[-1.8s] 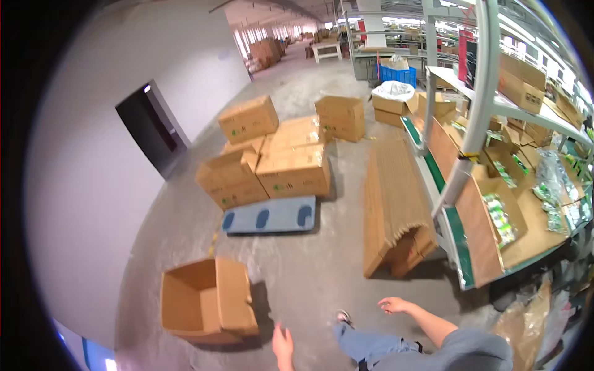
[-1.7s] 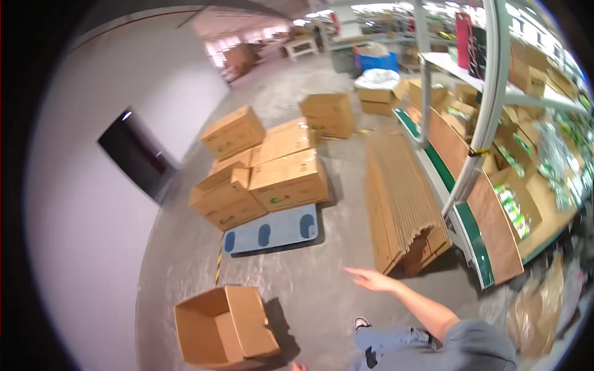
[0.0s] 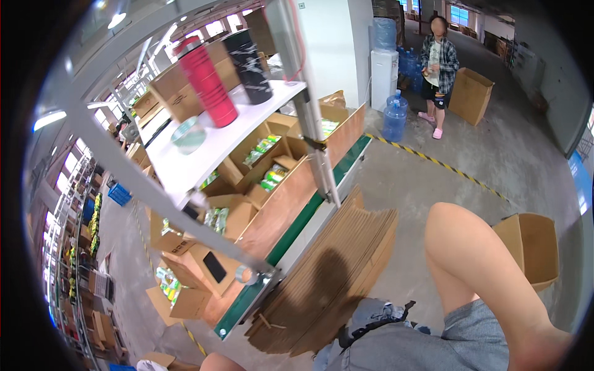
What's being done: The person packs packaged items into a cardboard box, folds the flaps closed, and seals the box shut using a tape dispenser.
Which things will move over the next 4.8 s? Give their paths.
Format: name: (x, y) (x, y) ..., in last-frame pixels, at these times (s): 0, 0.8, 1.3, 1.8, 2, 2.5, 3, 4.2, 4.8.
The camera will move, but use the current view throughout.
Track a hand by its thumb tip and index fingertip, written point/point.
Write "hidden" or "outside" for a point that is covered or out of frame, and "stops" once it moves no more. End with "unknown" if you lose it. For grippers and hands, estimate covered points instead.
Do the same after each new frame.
yellow and green plastic-wrapped package: hidden (177, 272) (177, 272) (177, 272) (177, 272) (177, 272) (177, 272) (166, 295) (185, 316)

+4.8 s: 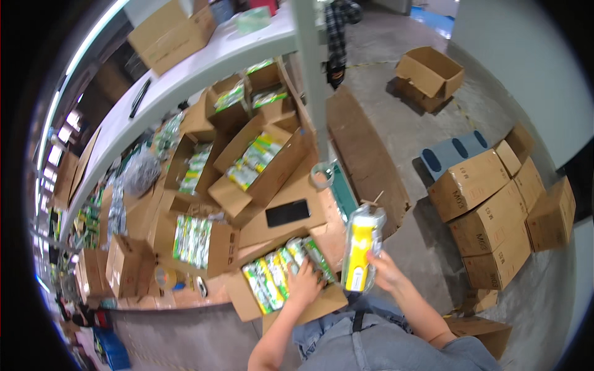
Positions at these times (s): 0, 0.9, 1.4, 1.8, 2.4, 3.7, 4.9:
yellow and green plastic-wrapped package: (360, 249) (365, 221) (322, 253) (344, 241) (317, 253) (304, 254) (304, 265)
left hand: (324, 283)/(320, 273) (307, 282)/(305, 275) (330, 285)/(327, 268) (323, 284)/(322, 276) (306, 280)/(303, 271) (271, 241)/(270, 232) (302, 318)/(292, 314)
right hand: (369, 250)/(356, 245) (376, 223)/(369, 217) (327, 263)/(327, 243) (340, 255)/(344, 241) (321, 266)/(331, 249) (319, 269)/(312, 255) (344, 258)/(339, 259)

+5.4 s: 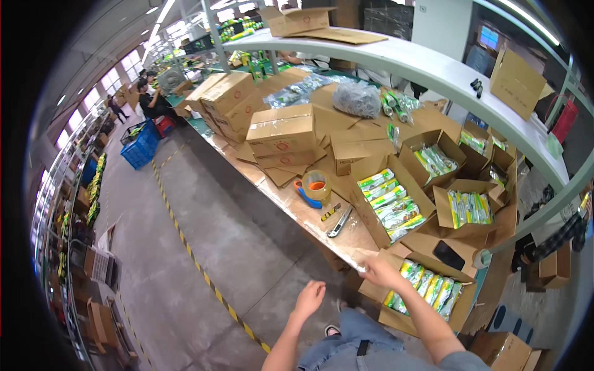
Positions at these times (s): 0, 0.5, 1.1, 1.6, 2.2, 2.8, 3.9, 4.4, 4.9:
orange and blue tape dispenser: (307, 196) (309, 195) (264, 207) (329, 321) outside (519, 351) (567, 237) (545, 183) (512, 145)
roll of clear packing tape: (316, 185) (324, 196) (320, 185) (320, 185) hidden hidden hidden hidden hidden
left hand: (325, 290)/(325, 286) (306, 216)/(309, 204) (264, 214)/(265, 209) (317, 321)/(327, 318) outside (527, 322)/(524, 319) (554, 197)/(553, 197) (567, 146)/(566, 145) (535, 118)/(534, 113)
right hand: (363, 273)/(363, 264) (329, 215)/(328, 206) (317, 207)/(328, 197) (313, 320)/(336, 317) outside (523, 355)/(521, 353) (569, 236)/(566, 238) (547, 182)/(544, 183) (515, 144)/(512, 145)

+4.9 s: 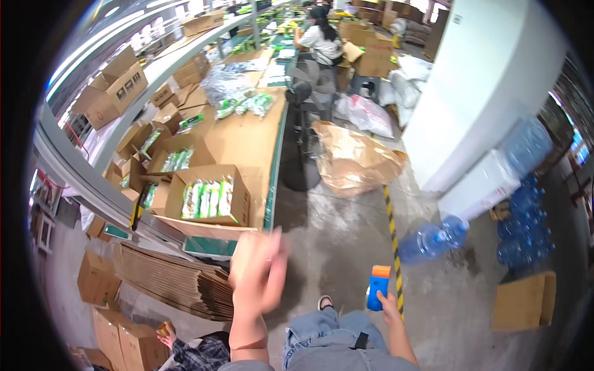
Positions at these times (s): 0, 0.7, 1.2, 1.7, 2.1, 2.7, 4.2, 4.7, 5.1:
orange and blue tape dispenser: (378, 288) (255, 144) (224, 141) stops
cardboard box of green packages: (209, 198) (211, 199) (221, 197) (231, 169) (229, 168) (228, 168) (228, 161) (238, 182) (235, 179)
left hand: (288, 259)/(284, 232) (255, 203)/(252, 197) (222, 215)/(211, 230) (223, 186)/(217, 196) (231, 175)/(214, 181) unknown
right hand: (378, 292)/(378, 288) (255, 140)/(253, 130) (233, 176)/(218, 178) (237, 149)/(231, 150) (235, 162)/(222, 159) (237, 169)/(224, 165) (204, 154)/(192, 151) (225, 184)/(227, 186) (220, 171)/(219, 172)

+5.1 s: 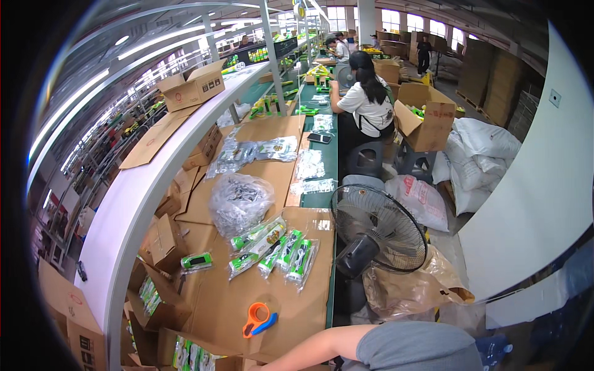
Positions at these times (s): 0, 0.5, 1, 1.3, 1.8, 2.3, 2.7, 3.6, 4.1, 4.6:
left hand: outside outside outside (303, 370)/outside outside outside outside outside unknown
right hand: (265, 370)/(262, 369) outside outside outside outside/(266, 365) outside/(264, 367) outside/(267, 369) outside outside outside

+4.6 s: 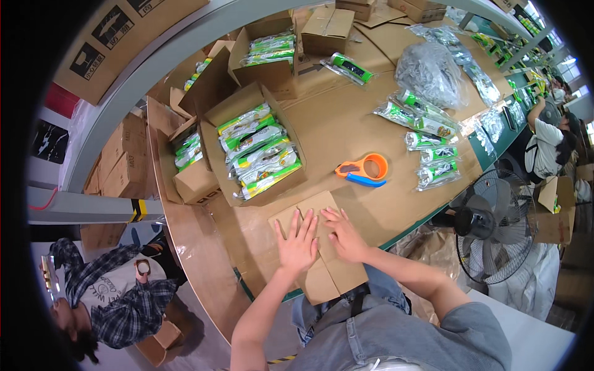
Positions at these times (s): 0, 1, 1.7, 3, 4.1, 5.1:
orange and blue tape dispenser: (362, 170) (362, 170) (362, 170) (364, 165) (358, 221) (370, 251)
cardboard box of green packages: (317, 247) (318, 243) (321, 241) (322, 239) (333, 229) (339, 234)
left hand: (317, 240)/(315, 217) (306, 245)/(289, 237) (327, 252)/(317, 230) (319, 246)/(317, 230) (335, 238)/(332, 222) (349, 254)/(347, 253)
right hand: (329, 237)/(324, 219) (321, 237)/(316, 209) (324, 236)/(321, 216) (369, 180)/(375, 166) (375, 190)/(368, 206) (385, 253)/(368, 212)

